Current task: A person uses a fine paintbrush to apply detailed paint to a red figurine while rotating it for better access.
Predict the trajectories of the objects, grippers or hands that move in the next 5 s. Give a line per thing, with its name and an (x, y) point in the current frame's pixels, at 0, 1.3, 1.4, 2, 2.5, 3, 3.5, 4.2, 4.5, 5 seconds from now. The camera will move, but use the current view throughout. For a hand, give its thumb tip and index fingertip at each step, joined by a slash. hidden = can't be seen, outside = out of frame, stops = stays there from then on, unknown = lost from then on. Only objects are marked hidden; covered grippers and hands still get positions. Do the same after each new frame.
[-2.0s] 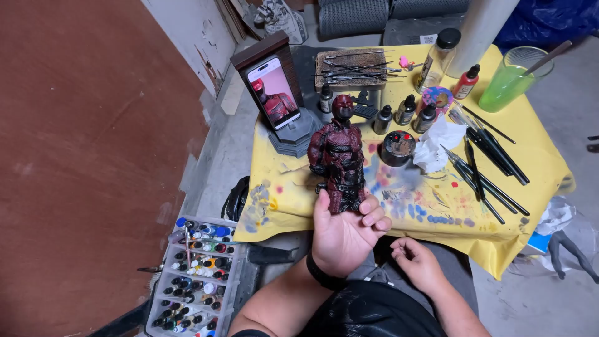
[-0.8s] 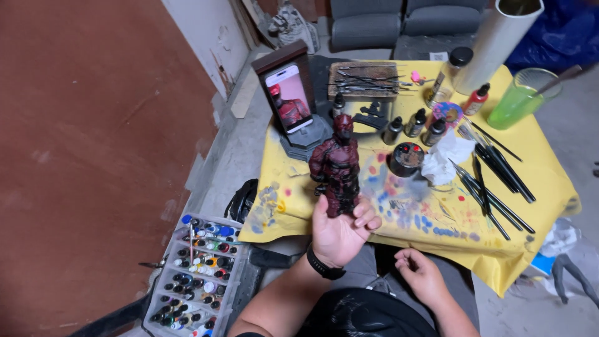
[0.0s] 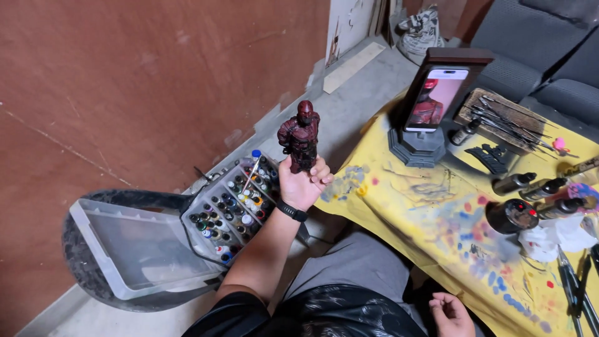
red and black figurine: (301, 138) (279, 140) (281, 141) (356, 209) (385, 226) (420, 269) (439, 282) (494, 247) (503, 237) (498, 229)
left hand: (291, 156)/(311, 164) (273, 161)/(294, 163) (275, 162)/(297, 164) (337, 228)/(362, 242) (376, 249)/(397, 241) (398, 307)/(419, 261) (415, 311)/(449, 251) (472, 267)/(495, 216) (483, 249)/(498, 208) (484, 248)/(500, 205)
right hand: (432, 300)/(433, 297) (433, 301)/(435, 297) (434, 299)/(436, 296) (425, 290)/(430, 279) (415, 285)/(440, 254) (410, 288)/(457, 257) (444, 316)/(482, 265) (562, 288)/(571, 291) (573, 291)/(574, 298) (588, 295)/(584, 301)

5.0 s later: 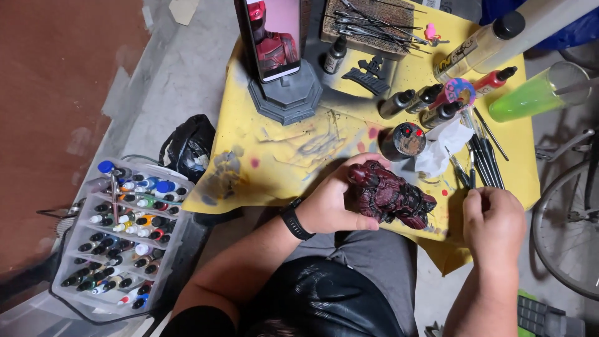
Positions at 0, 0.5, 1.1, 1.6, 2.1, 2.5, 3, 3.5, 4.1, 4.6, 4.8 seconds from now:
red and black figurine: (390, 196) (390, 197) (389, 203) (388, 205) (388, 207) (388, 207) (406, 207) (431, 247) (427, 239) (424, 239) (421, 239)
fine black-handled paintbrush: (473, 180) (498, 195) (526, 196) (492, 149) (482, 144) (487, 147) (493, 283) outside outside outside outside
left hand: (381, 225)/(386, 162) (378, 231)/(385, 163) (374, 231)/(382, 163) (371, 234)/(381, 165) (371, 235)/(383, 166) (371, 234)/(382, 165) (398, 249)/(390, 176) (427, 287)/(408, 210) (427, 286)/(404, 205) (428, 283)/(402, 210) (430, 281)/(403, 210)
right hand: (477, 195)/(474, 198) (502, 199)/(506, 197) (522, 188)/(520, 186) (477, 138)/(472, 145) (470, 131)/(465, 138) (476, 134)/(472, 140) (475, 277)/(476, 257) (438, 334)/(447, 323) outside/(460, 329) (465, 331)/(468, 316) (467, 330)/(471, 316)

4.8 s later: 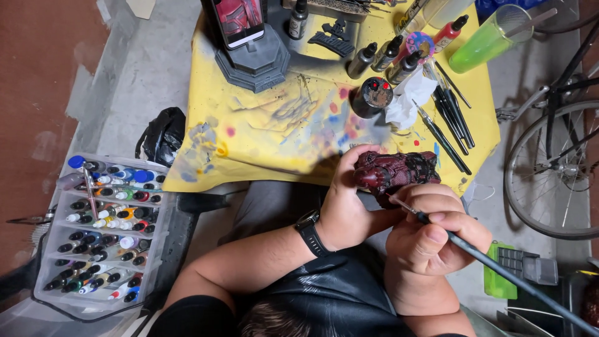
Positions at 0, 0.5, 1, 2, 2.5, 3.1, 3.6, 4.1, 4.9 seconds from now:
red and black figurine: (396, 173) (393, 173) (394, 174) (415, 186) (409, 182) (403, 179) stops
fine black-handled paintbrush: (479, 256) (475, 258) (475, 262) (480, 284) (456, 268) (451, 265) (451, 265) (448, 264) (445, 264)
left hand: (408, 210)/(376, 148) (407, 209)/(370, 149) (406, 210)/(373, 148) (410, 228)/(394, 158) (409, 221)/(387, 152) (405, 222)/(383, 153) stops
right hand: (440, 230)/(444, 222) (435, 228)/(442, 221) (439, 235)/(446, 228) (451, 261)/(449, 252) (428, 242)/(427, 236) (413, 233)/(412, 225) (411, 229)/(409, 224) (408, 228)/(404, 224) (404, 227)/(402, 223)

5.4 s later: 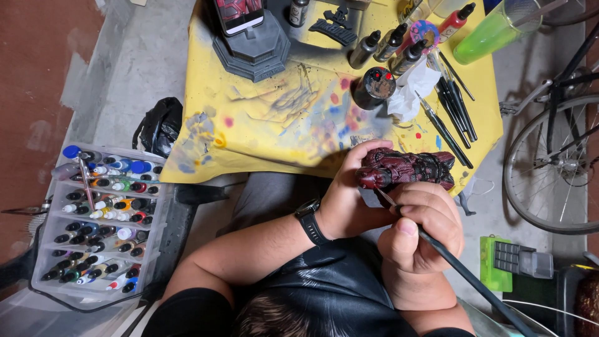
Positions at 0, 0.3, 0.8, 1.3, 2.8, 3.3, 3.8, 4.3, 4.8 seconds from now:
fine black-handled paintbrush: (448, 257) (448, 257) (448, 257) (448, 257) (447, 258) (447, 258) (446, 258) (461, 263) (464, 269)
right hand: (409, 220)/(405, 216) (407, 217)/(404, 216) (406, 218)/(403, 217) (401, 217)/(402, 213) (404, 220)/(403, 214) (401, 220)/(403, 214) (401, 219)/(401, 212) (434, 237)/(433, 231) (437, 245)/(436, 237)

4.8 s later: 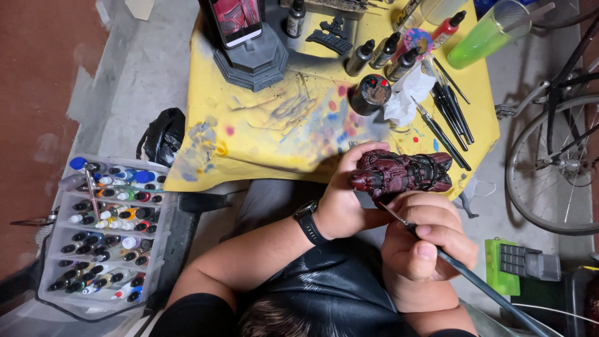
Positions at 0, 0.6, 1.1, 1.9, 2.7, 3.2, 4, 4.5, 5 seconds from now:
red and black figurine: (401, 174) (395, 169) (389, 166) (387, 166) (387, 166) (388, 167) (388, 167) (393, 169) (394, 168)
fine black-handled paintbrush: (459, 267) (445, 268) (438, 264) (431, 257) (431, 257) (431, 258) (430, 258) (476, 263) (470, 253)
left hand: (403, 215)/(382, 146) (401, 207)/(370, 143) (398, 199)/(367, 144) (397, 199)/(365, 144) (398, 200)/(366, 144) (396, 201)/(366, 145) (396, 200)/(365, 144) (401, 200)/(375, 140) (402, 197)/(380, 141)
right hand: (432, 244)/(431, 236) (423, 244)/(423, 234) (409, 237)/(408, 225) (401, 231)/(403, 220) (401, 231)/(402, 219) (399, 230)/(401, 219) (399, 229)/(400, 218) (443, 242)/(434, 229) (432, 230)/(430, 220)

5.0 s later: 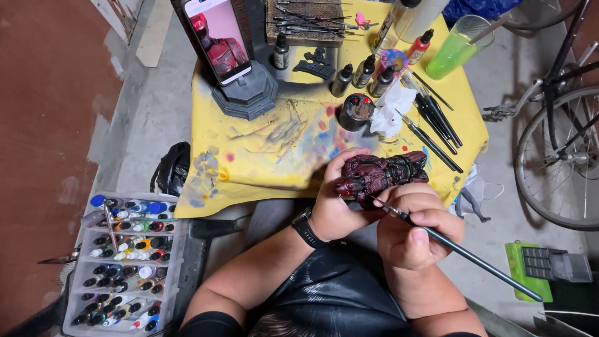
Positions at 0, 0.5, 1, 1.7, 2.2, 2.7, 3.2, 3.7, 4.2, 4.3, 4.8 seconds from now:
red and black figurine: (380, 176) (373, 175) (370, 176) (355, 215) (352, 223) (347, 226) (337, 232) (333, 234) stops
fine black-handled paintbrush: (453, 246) (444, 250) (445, 246) (478, 233) (476, 229) (469, 227) (461, 228) (462, 233) (459, 234) stops
left hand: (391, 202)/(363, 152) (385, 203)/(352, 154) (387, 201)/(350, 157) (346, 241)/(366, 177) (341, 245)/(367, 188) (335, 242)/(363, 189) (327, 236)/(362, 200) (322, 238)/(359, 210) (320, 247)/(361, 218) (320, 244)/(360, 216) (327, 239)/(362, 203)
right hand: (416, 229)/(414, 220) (403, 222)/(408, 215) (402, 218)/(408, 212) (438, 224)/(442, 215) (433, 220)/(437, 213) (426, 218)/(430, 211) (414, 219)/(418, 212) (408, 221)/(411, 214) stops

